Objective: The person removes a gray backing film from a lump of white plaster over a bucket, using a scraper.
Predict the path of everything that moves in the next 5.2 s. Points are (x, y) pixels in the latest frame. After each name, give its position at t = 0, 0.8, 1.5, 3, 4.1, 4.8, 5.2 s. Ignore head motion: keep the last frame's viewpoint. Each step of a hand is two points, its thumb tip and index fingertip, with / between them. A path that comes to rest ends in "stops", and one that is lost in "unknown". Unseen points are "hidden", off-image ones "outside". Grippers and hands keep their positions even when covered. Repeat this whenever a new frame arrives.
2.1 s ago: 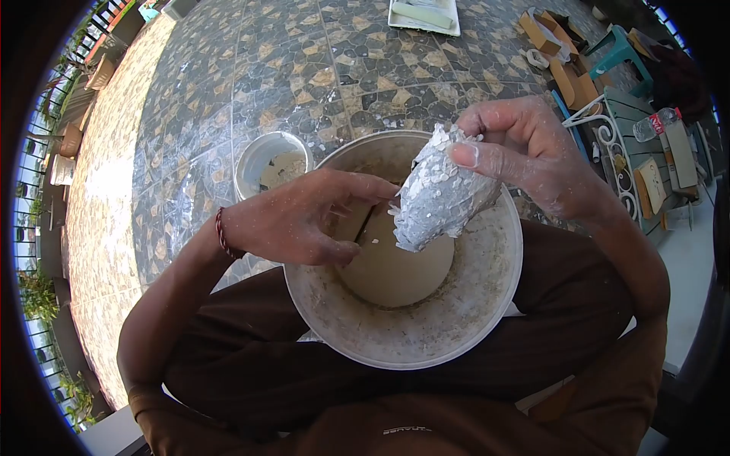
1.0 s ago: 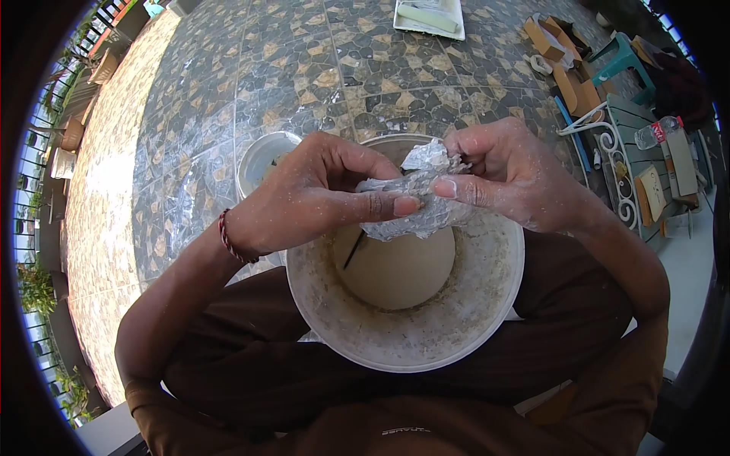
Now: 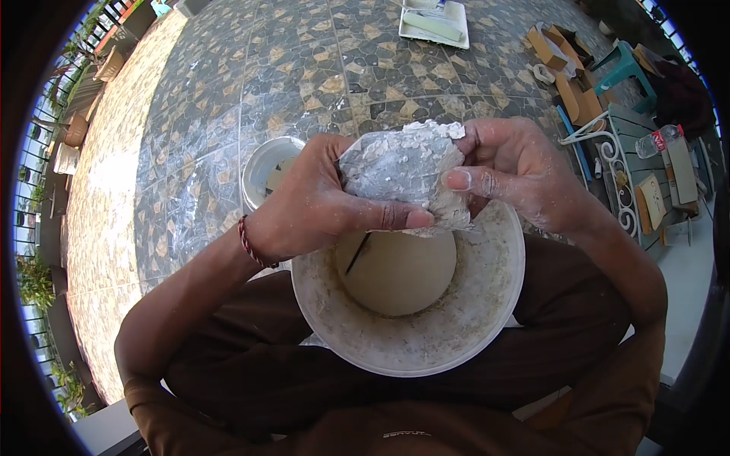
gray sheet crusted with white plaster: (404, 177) (405, 174) (403, 165) (424, 160) (445, 146) (437, 158) (437, 154)
left hand: (422, 226)/(420, 189) (424, 213)/(417, 166) (405, 191)/(402, 151) (415, 223)/(409, 144) (413, 182)/(367, 117) (389, 245)/(376, 183) (425, 195)/(391, 67)
right hand: (453, 178)/(443, 176) (450, 204)/(425, 161) (467, 187)/(425, 153) (458, 208)/(423, 147) (447, 173)/(436, 137) (463, 175)/(437, 137) (454, 176)/(430, 136)

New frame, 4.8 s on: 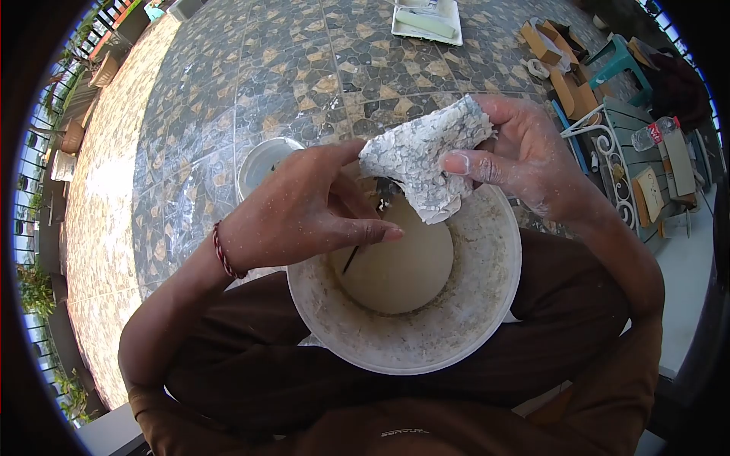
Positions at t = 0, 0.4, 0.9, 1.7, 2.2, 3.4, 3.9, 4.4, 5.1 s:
gray sheet crusted with white plaster: (427, 154) (426, 150) (428, 153) (434, 127) (409, 155) (412, 144) (413, 146) (425, 122) (419, 126)
left hand: (382, 243)/(368, 181) (415, 191)/(378, 64) (426, 201)/(399, 83) (389, 178)/(434, 134) (389, 200)/(419, 137) (374, 189)/(408, 139) (418, 209)/(430, 132) (402, 178)/(424, 151) (387, 190)/(417, 164)
right hand: (453, 171)/(427, 133) (444, 172)/(419, 133) (436, 178)/(418, 139) (439, 138)/(429, 121) (419, 161)/(406, 128) (418, 148)/(409, 130) (424, 141)/(412, 124) (430, 136)/(416, 117) (425, 144)/(411, 120)

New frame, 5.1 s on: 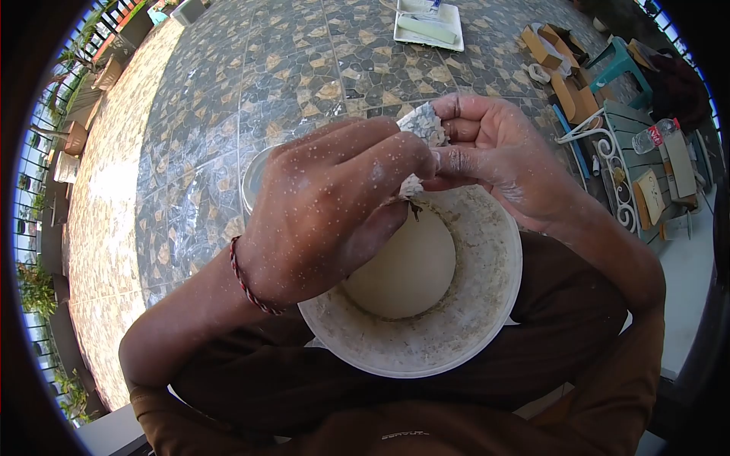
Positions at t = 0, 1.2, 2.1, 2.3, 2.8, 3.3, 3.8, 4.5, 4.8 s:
gray sheet crusted with white plaster: (421, 135) (422, 166) (426, 217) (413, 218) (412, 198) (399, 199) (389, 159) (405, 166) (412, 190)
left hand: (390, 197)/(418, 172) (407, 209)/(405, 158) (400, 241)/(403, 232) (399, 223)/(383, 235) (362, 144)/(379, 161) (360, 155)/(380, 172) (378, 145)/(402, 153) (360, 138)/(375, 148) (392, 184)/(398, 175)
right hand: (427, 152)/(413, 129) (447, 160)/(428, 122) (456, 169)/(437, 151) (458, 190)/(435, 142) (439, 188)/(424, 152) (441, 190)/(432, 139) (453, 203)/(429, 186) (440, 175)/(437, 149) (453, 197)/(436, 181)

